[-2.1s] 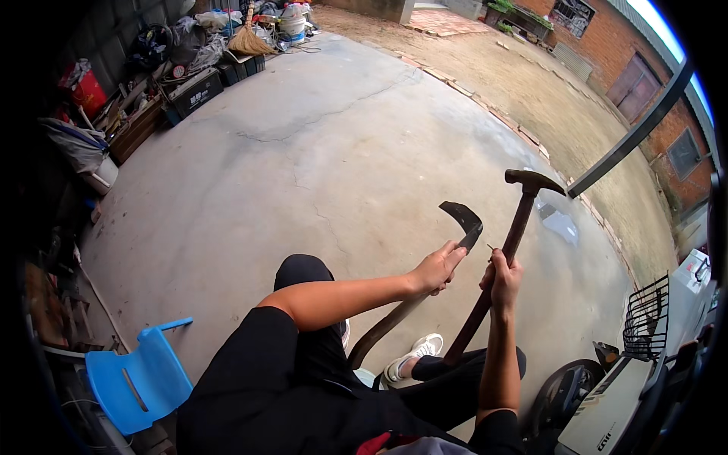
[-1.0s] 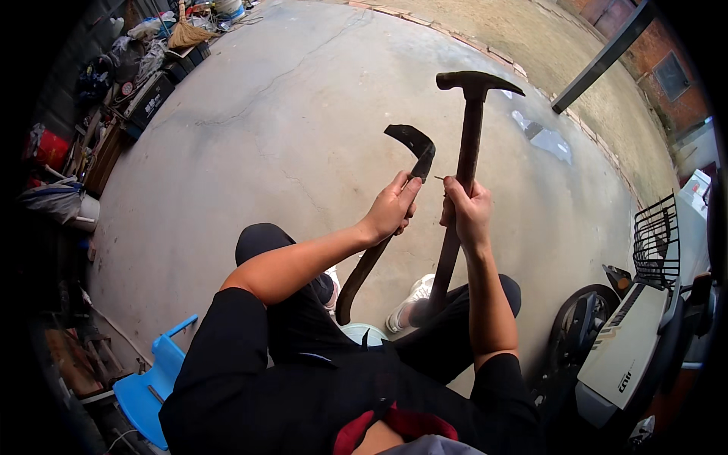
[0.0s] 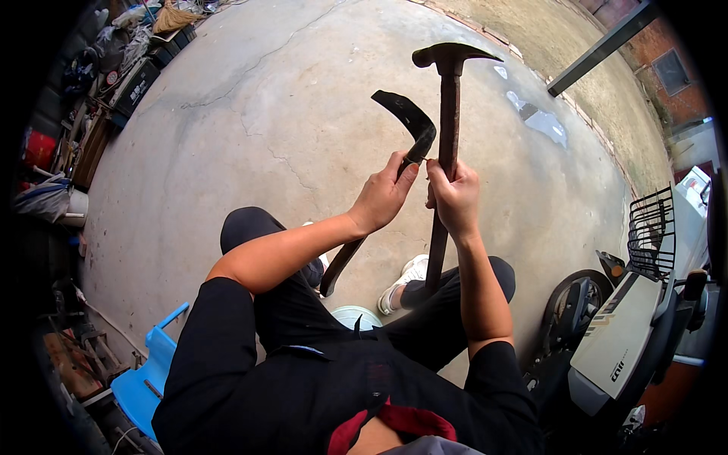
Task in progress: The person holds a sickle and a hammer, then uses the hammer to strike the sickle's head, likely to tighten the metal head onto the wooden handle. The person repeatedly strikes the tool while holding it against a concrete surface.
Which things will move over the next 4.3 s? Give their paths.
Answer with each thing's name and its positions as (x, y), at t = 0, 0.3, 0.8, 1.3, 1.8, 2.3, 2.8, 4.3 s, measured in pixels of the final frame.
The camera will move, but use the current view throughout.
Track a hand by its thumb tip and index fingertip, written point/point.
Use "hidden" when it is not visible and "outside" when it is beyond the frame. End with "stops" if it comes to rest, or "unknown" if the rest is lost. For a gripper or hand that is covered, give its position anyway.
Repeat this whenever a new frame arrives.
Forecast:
sickle with wooden handle: (381, 207) (382, 207) (382, 204) (379, 203) (382, 204) (367, 214) (356, 207) (350, 205)
claw hammer with reddish handle: (447, 159) (451, 158) (448, 159) (451, 162) (453, 167) (467, 158) (456, 195) (458, 197)
left hand: (415, 167)/(412, 161) (428, 179)/(415, 155) (434, 187)/(414, 148) (431, 183)/(418, 153) (433, 181)/(420, 158) (402, 125)/(418, 155) (385, 113)/(405, 143) (383, 111)/(401, 140)
right hand: (432, 162)/(432, 177) (434, 163)/(434, 175) (434, 163)/(432, 176) (435, 159)/(435, 176) (438, 156)/(439, 176) (451, 159)/(448, 168) (443, 217)/(446, 208) (439, 225)/(444, 218)

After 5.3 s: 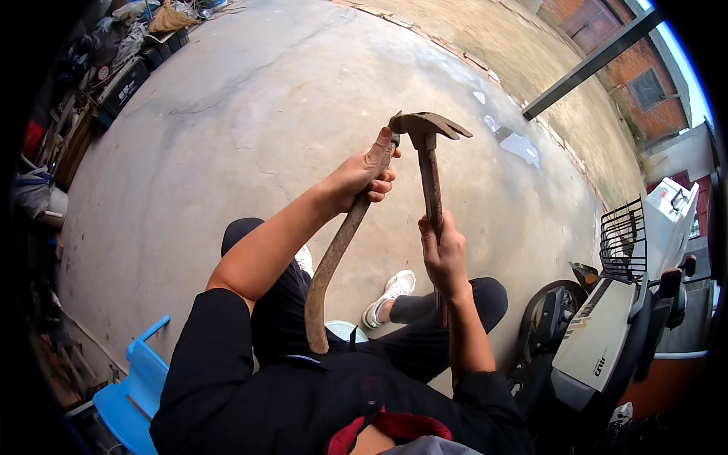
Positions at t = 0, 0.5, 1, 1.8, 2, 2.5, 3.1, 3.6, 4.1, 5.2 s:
claw hammer with reddish handle: (433, 207) (440, 215) (434, 213) (457, 212) (426, 206) (457, 215) (438, 216) (442, 212) (446, 212) (411, 200)
left hand: (387, 127)/(396, 158) (390, 130)/(404, 154) (393, 132)/(406, 158) (388, 123)/(401, 146) (385, 122)/(398, 149) (404, 152)/(398, 152) (398, 156)/(393, 146) (392, 151)/(387, 142) (386, 150)/(380, 138) (392, 144)/(383, 129)
right hand: (424, 223)/(429, 222) (426, 238)/(428, 235) (422, 223)/(422, 226) (435, 235)/(435, 233) (416, 223)/(419, 221) (428, 242)/(432, 234) (419, 246)/(422, 239) (419, 235)/(422, 231) (422, 233)/(424, 229) (401, 213)/(402, 214)

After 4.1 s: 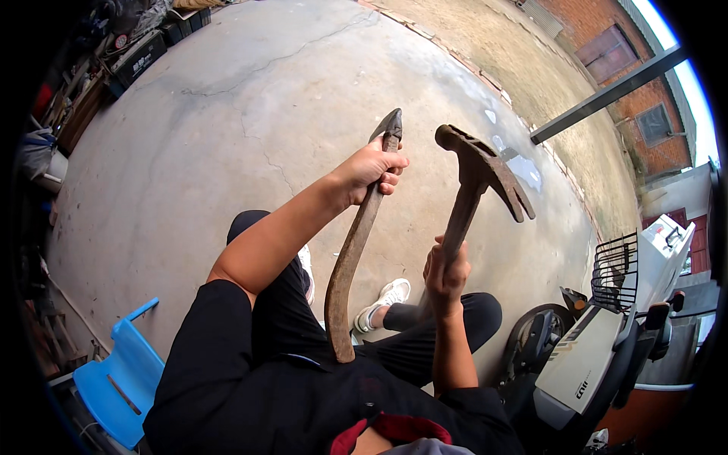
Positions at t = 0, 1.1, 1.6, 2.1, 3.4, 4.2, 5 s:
sickle with wooden handle: (363, 225) (363, 220) (363, 217) (374, 191) (388, 223) (397, 219) (393, 218)
claw hammer with reddish handle: (457, 225) (425, 211) (428, 211) (453, 195) (444, 206) (443, 225) (437, 235)
left hand: (408, 159)/(402, 147) (415, 154)/(406, 138) (415, 155)/(407, 137) (405, 156)/(395, 136) (422, 202)/(424, 190) (425, 203)/(429, 178) (423, 199)/(433, 175)
right hand: (433, 243)/(435, 239) (414, 222)/(415, 223) (414, 229)/(418, 224) (423, 207)/(429, 208) (436, 188)/(434, 195) (444, 194)/(437, 198) (440, 198)/(438, 202)

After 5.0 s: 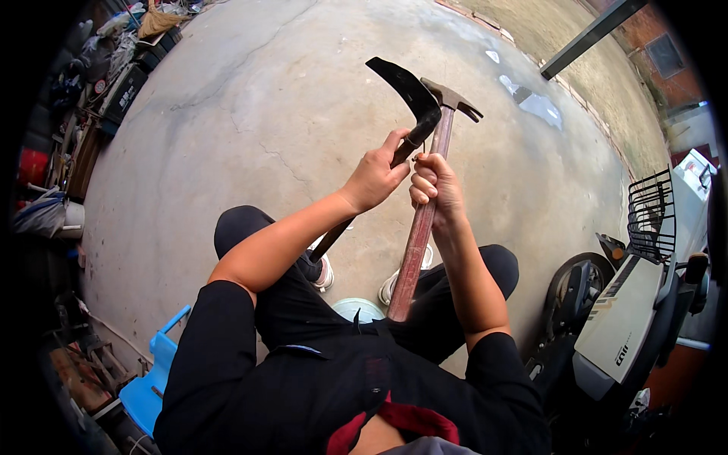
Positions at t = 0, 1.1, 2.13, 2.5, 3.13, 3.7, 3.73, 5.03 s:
sickle with wooden handle: (375, 184) (376, 189) (369, 191) (372, 198) (371, 217) (364, 214) (365, 214) (319, 151)
claw hammer with reddish handle: (429, 196) (430, 145) (463, 165) (464, 155) (451, 176) (461, 178) (462, 178) (395, 217)
small bent nail: (421, 149) (407, 143) (438, 143) (430, 146) (425, 151) (445, 146) (446, 145) hidden
left hand: (407, 157)/(411, 128) (402, 159)/(395, 130) (406, 143)/(399, 131) (413, 135)/(413, 148) (414, 148)/(419, 167) (399, 141)/(418, 167) (397, 139)/(417, 164) (284, 76)/(300, 79)
right hand: (424, 153)/(423, 157) (400, 160)/(411, 145) (454, 143)/(444, 152) (450, 141)/(439, 154) (444, 140)/(439, 156) (464, 141)/(460, 159) (464, 142)/(459, 160) (389, 202)/(393, 207)

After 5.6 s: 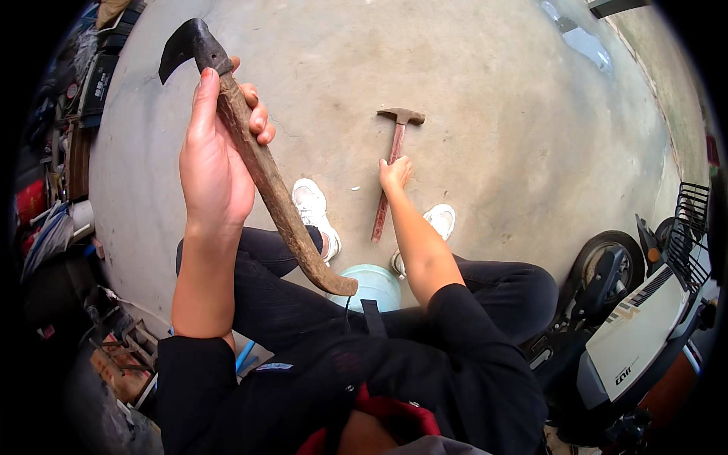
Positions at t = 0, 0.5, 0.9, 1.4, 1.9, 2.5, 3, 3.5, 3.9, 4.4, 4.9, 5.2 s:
sickle with wooden handle: (259, 162) (230, 131) (308, 97) (311, 125) (309, 130) (314, 133) (309, 141) (305, 147) (297, 155) (303, 155) (279, 149) (260, 169)
left hand: (205, 79)/(241, 62) (155, 60)/(180, 57) (166, 48)/(165, 38) (215, 60)/(217, 73) (211, 57)/(221, 74) (225, 57)/(230, 81) (229, 62)/(229, 84) (202, 47)/(221, 70) (166, 51)/(213, 77) (166, 54)/(181, 63) (232, 41)/(255, 51) (222, 43)/(249, 49)
right hand: (387, 159)/(404, 159) (287, 230)/(306, 181) (388, 191)/(398, 173) (396, 235)/(405, 206) (401, 225)/(418, 221) (401, 236)/(412, 231) (387, 248)/(403, 249) (377, 239)/(388, 231) (363, 247)/(374, 237) (352, 246)/(369, 239) (292, 242)/(314, 222) (370, 155)/(371, 157)

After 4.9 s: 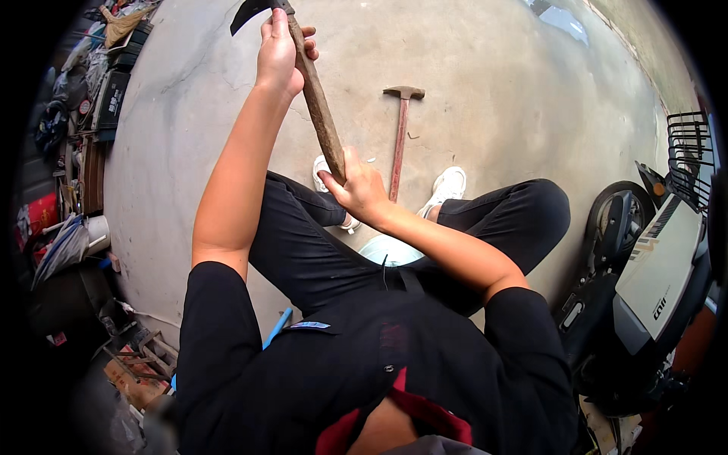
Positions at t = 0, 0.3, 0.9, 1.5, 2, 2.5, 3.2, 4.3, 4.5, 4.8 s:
sickle with wooden handle: (312, 89) (295, 108) (331, 96) (332, 113) (337, 119) (337, 120) (339, 119) (346, 123) (351, 123) (357, 132)
small bent nail: (413, 136) (411, 138) (407, 141) outside (357, 12) (358, 17) (364, 18) (381, 17) (381, 18) (386, 25)
left hand: (277, 10)/(291, 22) (270, 12)/(287, 19) (331, 37)/(355, 49) (342, 33)/(364, 44) (350, 31)/(366, 48) (351, 30)/(370, 47) (355, 30)/(374, 41) (373, 32)/(398, 53) (381, 32)/(410, 50) (390, 40)/(407, 62)
right hand: (321, 176)/(341, 157) (382, 111)/(383, 117) (406, 145)/(410, 143) outside/(388, 2) (381, 6)/(377, 13) (383, 11)/(378, 17) (385, 13)/(380, 18) outside/(401, 15) (408, 3)/(400, 22) (406, 12)/(406, 33)

